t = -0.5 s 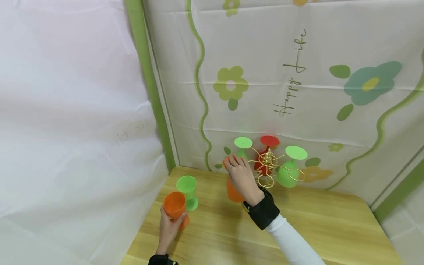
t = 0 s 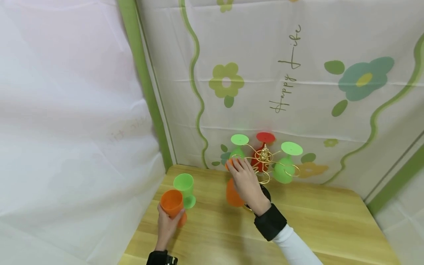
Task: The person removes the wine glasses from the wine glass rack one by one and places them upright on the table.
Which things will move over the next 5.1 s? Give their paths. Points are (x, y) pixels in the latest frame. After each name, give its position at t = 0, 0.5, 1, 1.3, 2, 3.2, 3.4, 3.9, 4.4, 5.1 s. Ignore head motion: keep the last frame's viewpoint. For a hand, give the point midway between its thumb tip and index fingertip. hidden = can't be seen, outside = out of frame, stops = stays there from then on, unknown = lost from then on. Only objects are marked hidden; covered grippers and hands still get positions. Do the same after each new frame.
orange plastic wine glass: (233, 190) (232, 204) (236, 207) (234, 204) (223, 213) (197, 204) stops
left hand: (173, 206) (165, 203) (192, 205) (205, 207) (223, 214) (196, 208) (196, 208) (196, 211) stops
right hand: (230, 171) (236, 186) (260, 197) (257, 204) (237, 224) (256, 215) (262, 181) (250, 154) (263, 153) (263, 152)

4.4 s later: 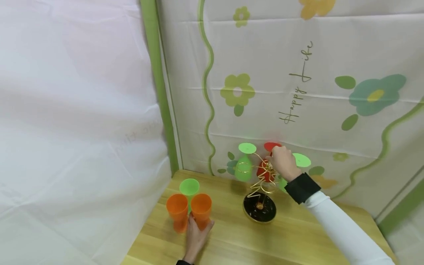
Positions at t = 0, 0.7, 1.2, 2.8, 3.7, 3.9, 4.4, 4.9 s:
gold wire glass rack with black base: (264, 186) (265, 184) (261, 183) hidden (260, 180) (256, 179) (249, 176) (252, 177)
red plastic wine glass: (268, 163) (268, 162) (262, 161) hidden (238, 180) (238, 184) (239, 190) (242, 190)
green plastic wine glass: (244, 164) (244, 162) (239, 165) hidden (260, 201) (264, 202) (269, 197) (271, 195)
green plastic wine glass: (296, 169) (294, 168) (285, 167) hidden (248, 157) (239, 157) (225, 168) (226, 167)
left hand: (202, 219) (201, 218) (202, 219) (202, 220) (199, 223) (199, 226) (197, 225) (206, 244)

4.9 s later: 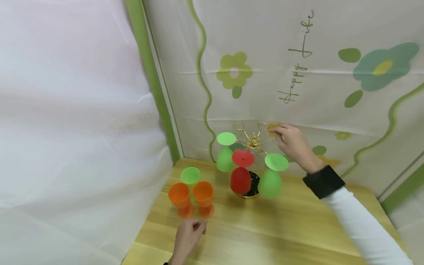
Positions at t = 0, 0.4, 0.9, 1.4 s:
left hand: (208, 229) (238, 176) (251, 163) (252, 161)
right hand: (275, 134) (326, 165) (322, 218) (333, 239)

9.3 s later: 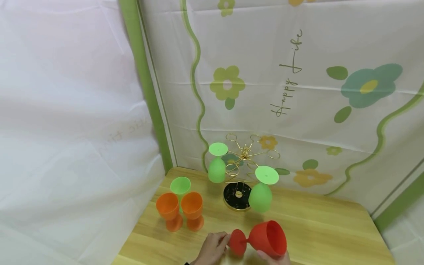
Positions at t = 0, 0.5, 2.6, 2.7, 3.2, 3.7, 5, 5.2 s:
red plastic wine glass: (262, 240) (298, 232) (337, 222) stops
left hand: (232, 244) (227, 245) (231, 235) (233, 231) (255, 189) (277, 180) stops
right hand: (263, 244) (298, 234) (342, 222) (342, 223) (340, 227) (343, 231) (339, 229) (339, 228)

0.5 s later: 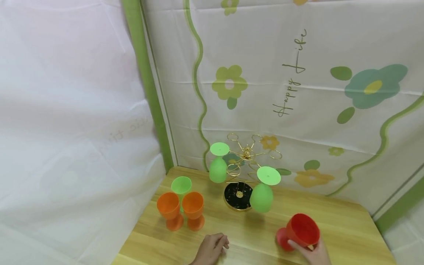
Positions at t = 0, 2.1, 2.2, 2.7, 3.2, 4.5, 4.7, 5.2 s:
red plastic wine glass: (299, 233) (338, 223) stops
left hand: (228, 246) (231, 235) (234, 231) (257, 190) (279, 181) (281, 178) (279, 180) (273, 179)
right hand: (300, 235) (343, 224) (343, 224) (342, 228) (344, 232) (341, 231) stops

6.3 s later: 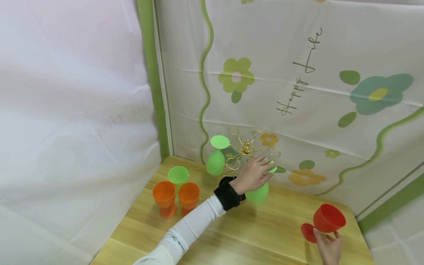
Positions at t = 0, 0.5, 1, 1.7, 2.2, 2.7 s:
left hand: (276, 171) (274, 169) (270, 167) (263, 165) (265, 174) unknown

